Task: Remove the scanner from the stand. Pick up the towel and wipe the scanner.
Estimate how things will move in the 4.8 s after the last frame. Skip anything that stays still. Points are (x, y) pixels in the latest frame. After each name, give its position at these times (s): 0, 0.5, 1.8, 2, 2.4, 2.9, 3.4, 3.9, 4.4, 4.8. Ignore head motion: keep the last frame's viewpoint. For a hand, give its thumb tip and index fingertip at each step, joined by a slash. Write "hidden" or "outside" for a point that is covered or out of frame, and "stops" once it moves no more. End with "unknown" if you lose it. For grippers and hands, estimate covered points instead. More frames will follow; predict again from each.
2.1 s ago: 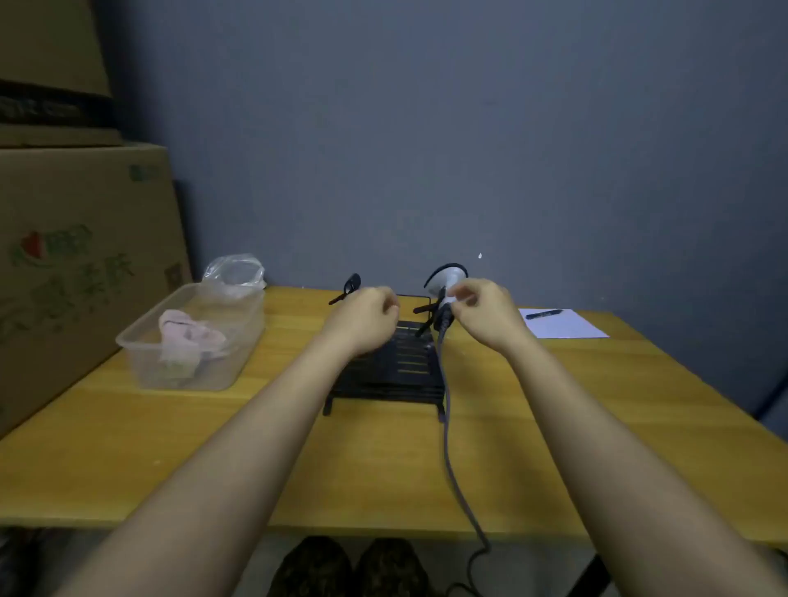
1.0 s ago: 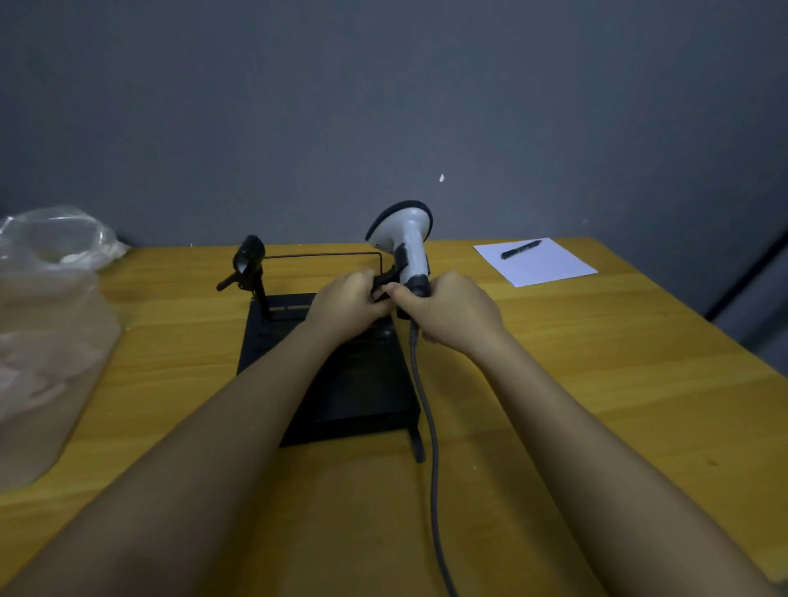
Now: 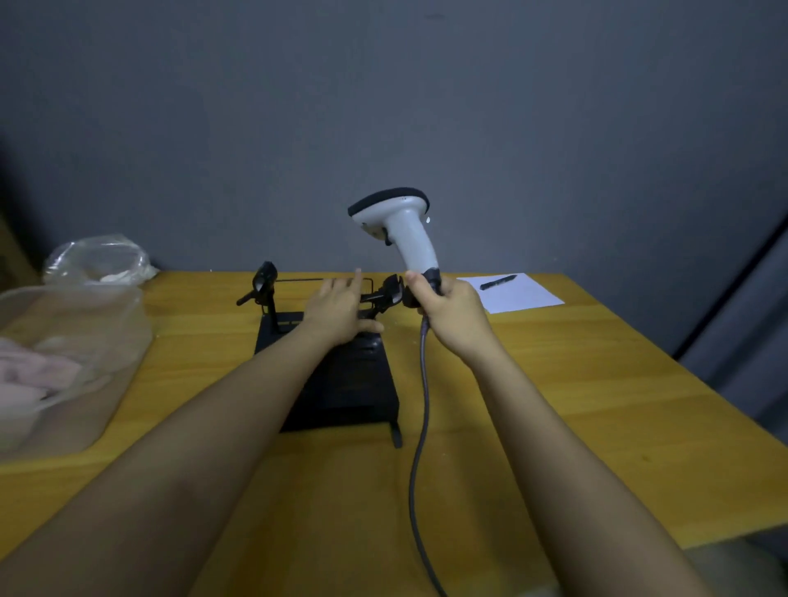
gray and black corded barcode scanner: (408, 236) (300, 313) (269, 351) (265, 345) (232, 313) (155, 256) (150, 273) (182, 262) (299, 367) (264, 394)
pink towel: (31, 375) (31, 375) (31, 375) (31, 375) (31, 375) (31, 375) (55, 372) outside (180, 499) (198, 581)
left hand: (383, 323)/(357, 272) (259, 363)/(258, 317) (252, 392)/(238, 336) (247, 386)/(235, 333) (165, 368)/(161, 325) (32, 339)/(34, 320) (48, 352)/(29, 336) outside (198, 337)/(204, 338) (267, 398)/(289, 358)
right hand: (409, 269)/(419, 308) (324, 357)/(328, 410) (287, 405)/(289, 440) (284, 403)/(295, 432) (257, 362)/(292, 396) (175, 296)/(215, 322) (178, 309)/(212, 328) (208, 302)/(265, 316) (314, 404)/(377, 413) (302, 436)/(358, 440)

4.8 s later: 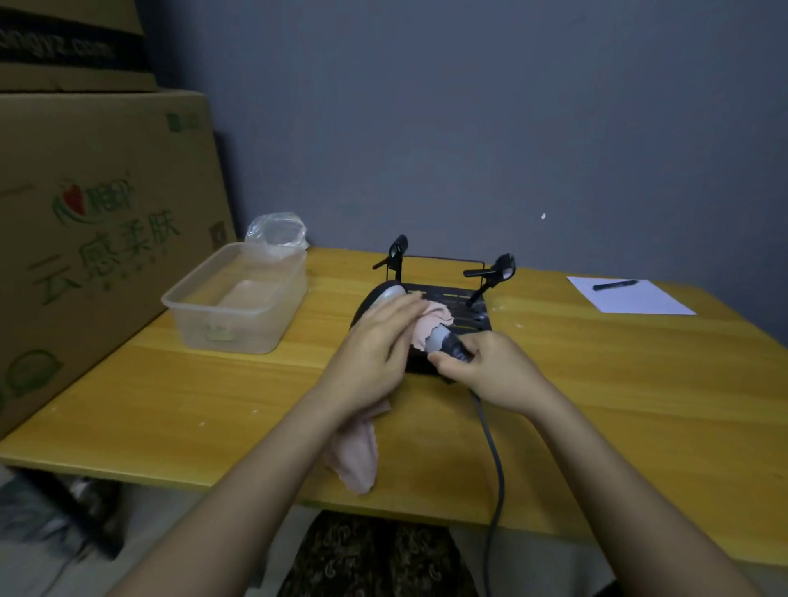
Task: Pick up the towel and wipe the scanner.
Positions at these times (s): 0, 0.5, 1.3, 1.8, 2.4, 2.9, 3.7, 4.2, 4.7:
gray and black corded barcode scanner: (406, 318) (401, 305) (443, 282) (412, 299) (383, 318) (429, 318) (435, 313) (429, 309) (420, 301)
pink towel: (367, 412) (385, 405) (400, 400) (400, 400) (372, 417) (483, 323) (482, 395) (475, 385) (471, 393)
left hand: (407, 322)/(424, 298) (421, 339)/(436, 296) (415, 314)/(423, 310) (443, 321)/(439, 333) (399, 342)/(395, 347) (438, 356)/(433, 342) (455, 364)/(437, 339) (443, 353)/(431, 333) (433, 333)/(429, 325)
right hand: (429, 355)/(473, 367) (439, 344)/(473, 366) (461, 331)/(500, 358) (425, 354)/(462, 367) (427, 381)/(427, 355) (513, 296)/(515, 286) (458, 344)/(441, 324) (471, 336)/(453, 321) (475, 348)/(453, 337)

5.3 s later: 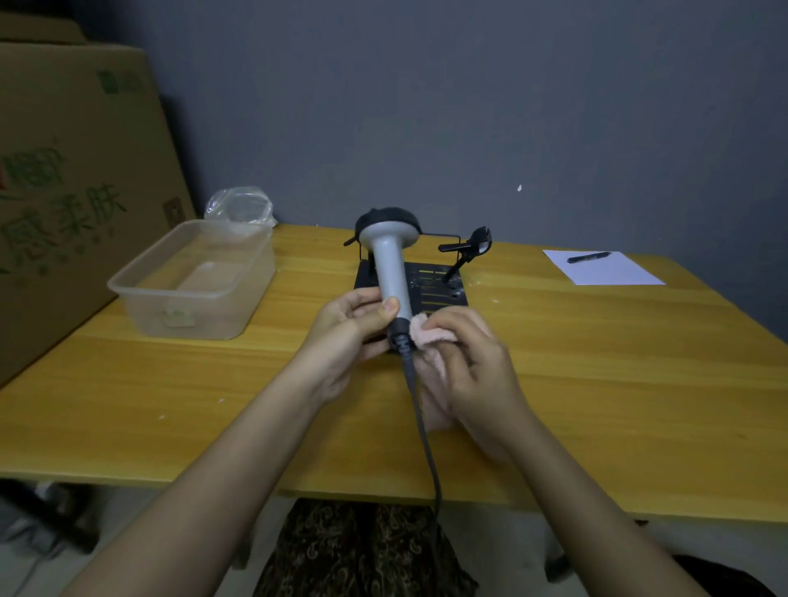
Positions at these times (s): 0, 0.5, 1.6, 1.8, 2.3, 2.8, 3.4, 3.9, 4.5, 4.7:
gray and black corded barcode scanner: (390, 267) (390, 272) (410, 261) (401, 268) (406, 270) (392, 267) (400, 265) (394, 263) stops
pink towel: (435, 375) (452, 328) (445, 363) (457, 370) (428, 375) (440, 399) (420, 350) (432, 375) (428, 375) (439, 381)
left hand: (396, 301)/(394, 293) (391, 311)/(407, 304) (407, 279)/(431, 277) (398, 279)/(417, 286) (395, 285)/(413, 288) (386, 284)/(404, 284) (398, 278)/(411, 283) (389, 281)/(404, 282) stops
right hand: (449, 336)/(426, 329) (459, 270)/(445, 252) (436, 306)/(409, 299) (437, 323)/(410, 323) (441, 309)/(418, 300) (428, 338)/(409, 326) (409, 338)/(407, 327) (427, 325)/(430, 327) (410, 319)/(417, 327) (423, 334)/(425, 330)

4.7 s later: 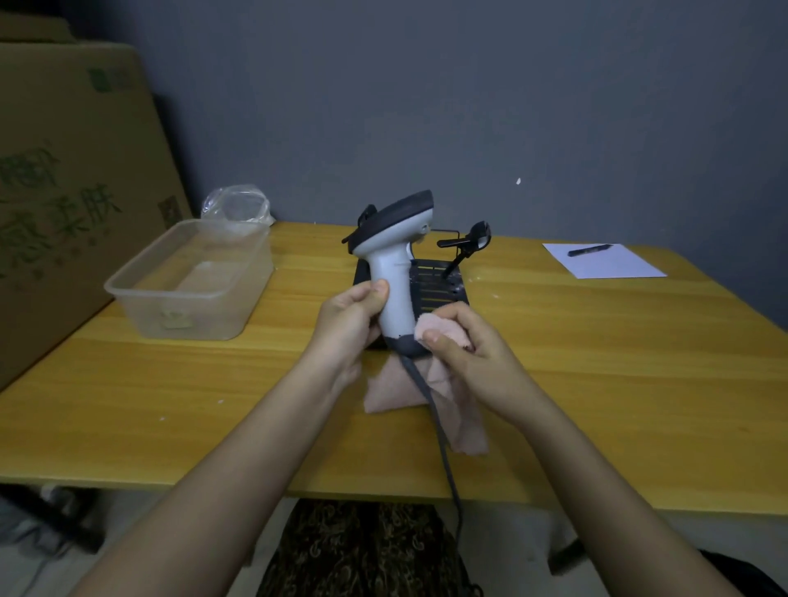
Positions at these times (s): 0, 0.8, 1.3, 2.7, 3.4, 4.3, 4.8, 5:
gray and black corded barcode scanner: (390, 266) (411, 273) (426, 281) (399, 273) (420, 278) (409, 265) (419, 270) (442, 271)
pink towel: (438, 382) (463, 379) (461, 379) (441, 341) (476, 367) (469, 373) (494, 370) (477, 352)
left hand: (389, 281)/(401, 283) (431, 280)/(432, 293) (439, 310)/(444, 290) (418, 297)/(418, 292) (432, 304)/(441, 291) (422, 291)/(429, 279) (428, 293)/(435, 276) (452, 302)/(451, 279)
right hand: (423, 332)/(424, 327) (470, 297)/(459, 293) (448, 287)/(445, 271) (437, 350)/(422, 350) (461, 276)/(447, 269) (470, 314)/(459, 311) (500, 301)/(494, 300) (490, 281)/(486, 278)

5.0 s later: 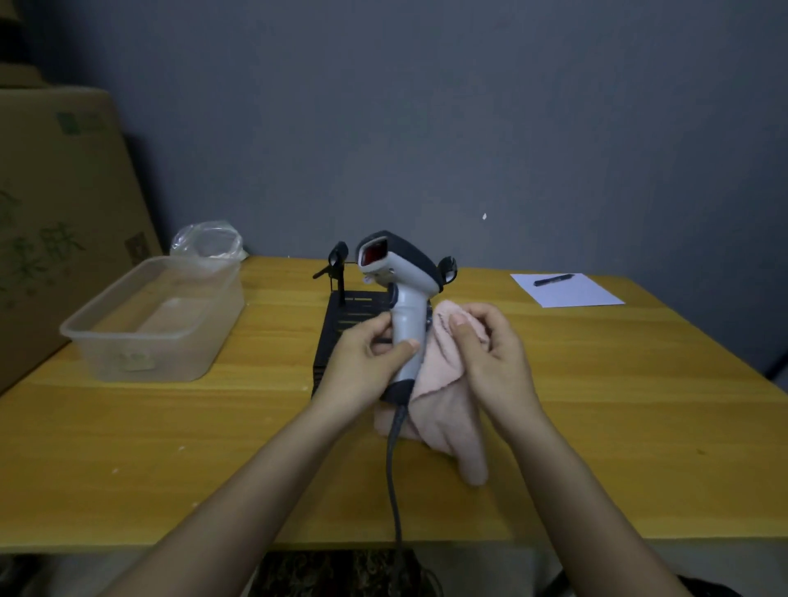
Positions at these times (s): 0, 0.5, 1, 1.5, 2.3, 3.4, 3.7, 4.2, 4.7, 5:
gray and black corded barcode scanner: (408, 308) (419, 316) (402, 320) (387, 311) (383, 318) (386, 319) (383, 317) (392, 325) (382, 318) (375, 319)
pink towel: (443, 388) (437, 395) (447, 300) (488, 359) (456, 352) (435, 353) (457, 353) (436, 338) (453, 350) (477, 360)
left hand: (418, 338)/(417, 315) (428, 344)/(425, 324) (419, 343)/(416, 326) (403, 335)/(396, 303) (396, 340)/(393, 315) (395, 336)/(394, 320) (395, 340)/(394, 317) (402, 347)/(401, 322) (392, 340)/(390, 314) (389, 339)/(385, 311)
right hand: (454, 317)/(450, 315) (432, 328)/(432, 317) (442, 265)/(438, 248) (447, 270)/(442, 267) (441, 272)/(442, 267) (441, 277)/(441, 271) (440, 275)/(441, 274) (450, 275)/(441, 260) (452, 293)/(448, 284) (438, 284)/(420, 272)

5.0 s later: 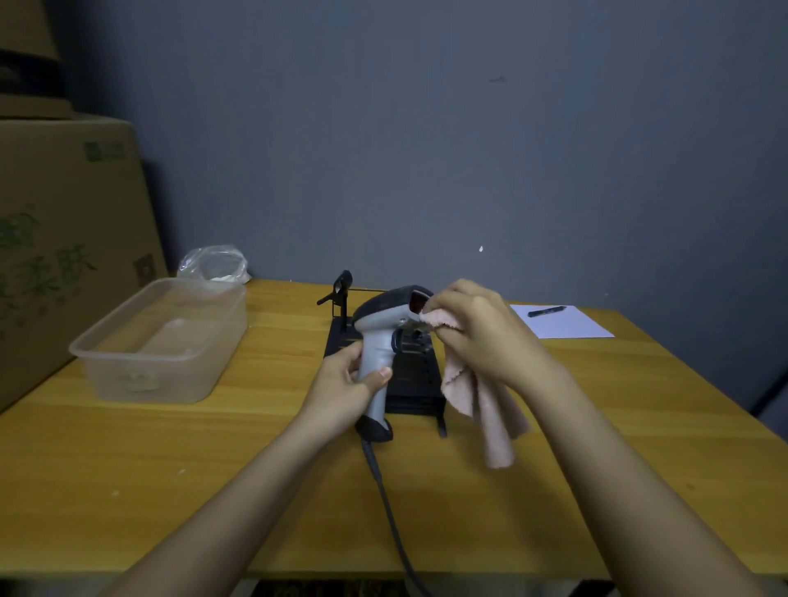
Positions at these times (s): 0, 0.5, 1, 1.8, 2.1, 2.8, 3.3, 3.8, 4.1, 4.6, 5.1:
gray and black corded barcode scanner: (379, 348) (378, 346) (379, 351) (383, 352) (382, 341) (374, 333) (383, 328) (380, 333) (379, 332) (375, 334) (377, 339)
pink towel: (477, 391) (476, 406) (443, 387) (458, 387) (460, 381) (435, 369) (458, 381) (464, 361) (483, 373) (463, 365) (443, 369)
left hand: (392, 367)/(388, 341) (388, 366)/(386, 340) (389, 373)/(387, 348) (394, 369)/(391, 344) (391, 363)/(391, 341) (385, 352)/(387, 330) (393, 345)/(392, 322) (392, 350)/(390, 325) (390, 351)/(383, 323) (387, 351)/(384, 326) (384, 354)/(382, 330)
right hand: (440, 317)/(424, 305) (450, 330)/(440, 323) (446, 321)/(433, 313) (435, 301)/(437, 299) (458, 305)/(455, 301) (422, 292)/(415, 284) (426, 297)/(421, 286) (445, 295)/(440, 281) (443, 304)/(435, 290) (434, 301)/(436, 290) (440, 302)/(450, 296)

